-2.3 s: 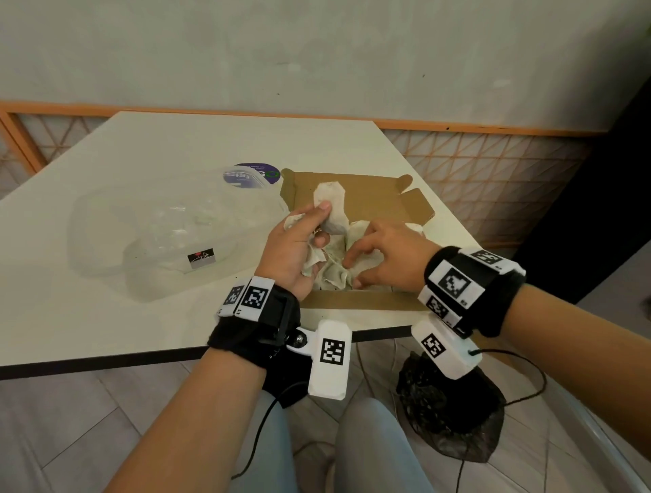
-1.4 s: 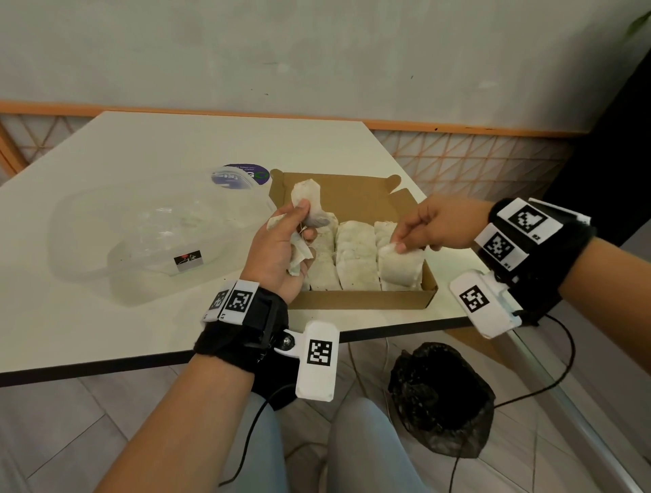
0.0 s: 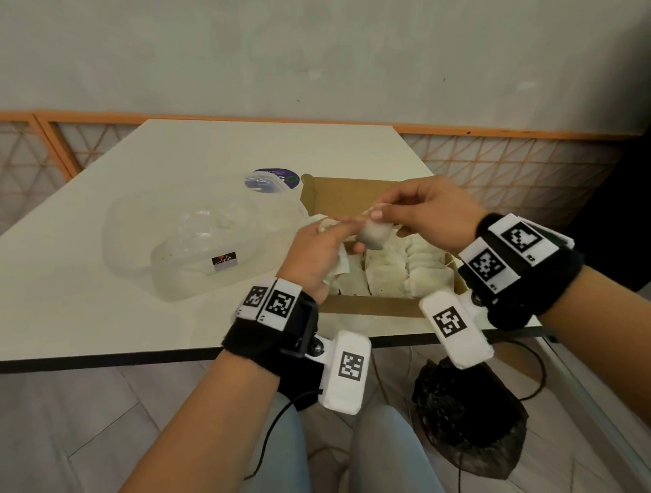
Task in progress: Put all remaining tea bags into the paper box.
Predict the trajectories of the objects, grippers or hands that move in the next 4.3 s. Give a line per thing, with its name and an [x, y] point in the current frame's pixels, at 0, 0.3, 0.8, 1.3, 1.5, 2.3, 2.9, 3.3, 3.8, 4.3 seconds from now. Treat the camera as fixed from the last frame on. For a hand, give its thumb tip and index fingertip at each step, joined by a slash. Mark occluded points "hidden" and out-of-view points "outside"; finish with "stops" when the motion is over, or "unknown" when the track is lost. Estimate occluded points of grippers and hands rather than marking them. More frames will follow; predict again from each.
white tea bag: [374, 232] [361, 277] [362, 272] [348, 278] [348, 278] hidden hidden hidden hidden hidden
white tea bag: [338, 260] [310, 259] [311, 260] [313, 262] [313, 261] [350, 241] [384, 244] [394, 254] [387, 280] [357, 254]
left hand: [362, 221]/[362, 223] [318, 209]/[327, 211] [315, 209]/[328, 212] [318, 211]/[329, 214] [318, 210]/[328, 212] [344, 201]/[368, 208] [384, 233]/[382, 227] [393, 243]/[387, 238] [349, 223]/[349, 229] [357, 194]/[399, 228]
right hand: [369, 212]/[370, 209] [352, 263]/[350, 259] [357, 257]/[355, 252] [368, 263]/[358, 229] [360, 287]/[352, 283] [343, 239]/[345, 236] [373, 234]/[372, 230] [393, 240]/[383, 241] [387, 281]/[382, 272] [349, 242]/[350, 230]

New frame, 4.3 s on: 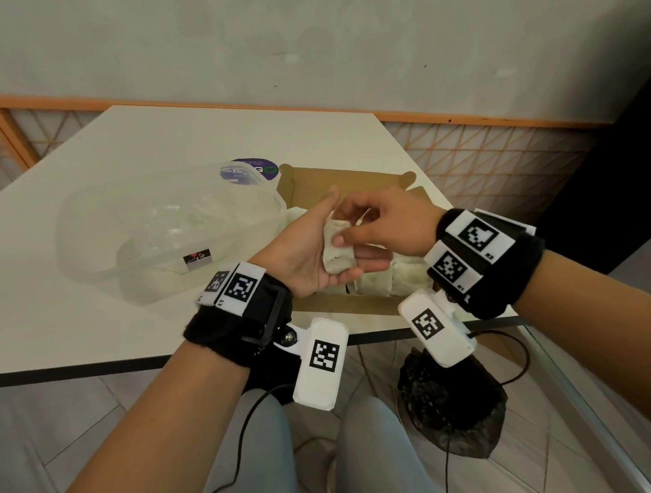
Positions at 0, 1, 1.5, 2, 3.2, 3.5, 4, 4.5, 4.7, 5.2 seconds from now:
white tea bag: [339, 249] [332, 248] [342, 273] hidden hidden hidden hidden hidden hidden hidden
white tea bag: hidden hidden [298, 217] [298, 217] [292, 212] [330, 206] [439, 244] [419, 276] [423, 277] hidden
clear plastic container: [171, 233] [171, 233] [171, 233] [171, 233] [171, 233] [171, 233] [171, 233] [171, 233] [171, 233] [159, 215]
left hand: [337, 186]/[381, 221] [307, 229]/[298, 210] [330, 273]/[326, 268] [331, 251]/[343, 261] [287, 204]/[285, 215] [324, 197]/[318, 200] [375, 279]/[371, 275] [360, 263]/[367, 264] [365, 251]/[369, 248] [255, 226]/[244, 195]
right hand: [330, 237]/[331, 224] [335, 238]/[331, 228] [359, 275]/[384, 279] [373, 251]/[384, 269] [340, 220]/[343, 201] [328, 200]/[332, 191] [433, 235]/[436, 235] [408, 271]/[406, 255] [409, 267]/[405, 259] [361, 308]/[342, 293]

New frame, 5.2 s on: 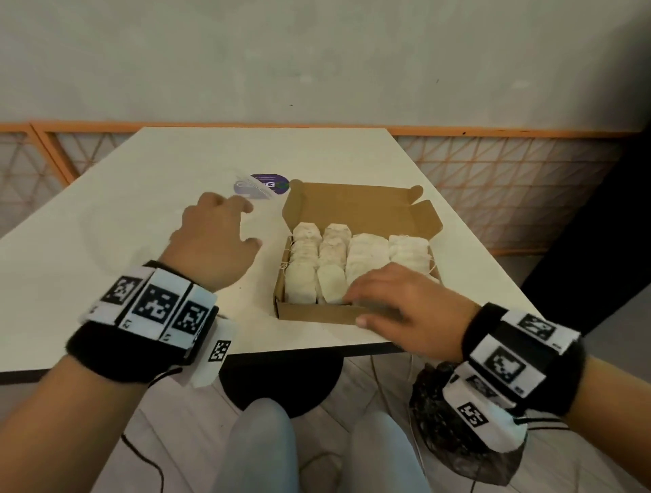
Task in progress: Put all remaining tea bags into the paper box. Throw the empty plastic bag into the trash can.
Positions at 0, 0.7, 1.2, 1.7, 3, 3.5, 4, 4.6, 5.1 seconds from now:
clear plastic container: [168, 229] [172, 240] [166, 245] [166, 245] [168, 242] [166, 243] [174, 241] [181, 257] [181, 257]
crumpled clear plastic bag: [173, 237] [173, 237] [173, 237] [173, 237] [173, 237] [173, 237] [173, 237] [173, 237] [185, 197]
left hand: [258, 239]/[250, 210] [172, 257]/[213, 259] [277, 266]/[277, 249] [263, 222]/[297, 256] [228, 258]/[260, 246] [234, 265]/[254, 258] [233, 266]/[262, 263] [181, 217]/[173, 215] [191, 201]/[181, 202]
right hand: [356, 319]/[340, 304] [350, 287]/[327, 298] [329, 268]/[319, 279] [327, 295]/[305, 298] [432, 280]/[444, 284] [393, 268]/[398, 250] [339, 276]/[329, 255] [209, 236]/[210, 221] [225, 200]/[226, 190]

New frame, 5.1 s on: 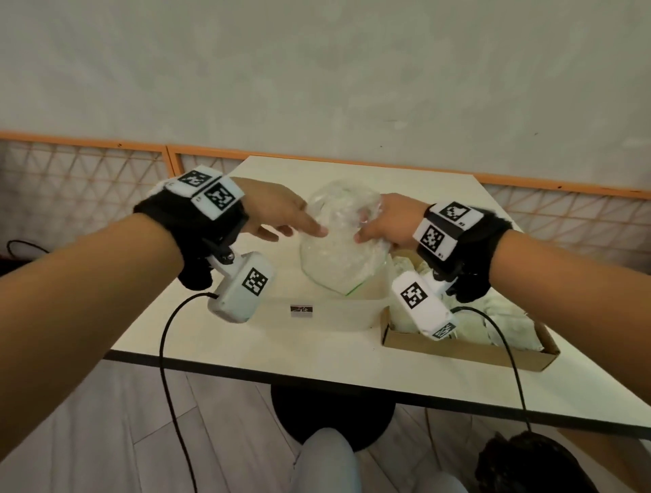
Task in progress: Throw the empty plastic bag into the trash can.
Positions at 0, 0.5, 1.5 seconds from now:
crumpled clear plastic bag: [342, 237] [379, 244] [479, 225]
left hand: [330, 236]/[314, 234] [339, 218]/[338, 225] [434, 240]/[448, 216]
right hand: [351, 238]/[351, 228] [376, 221]/[387, 229] [425, 260]/[446, 177]

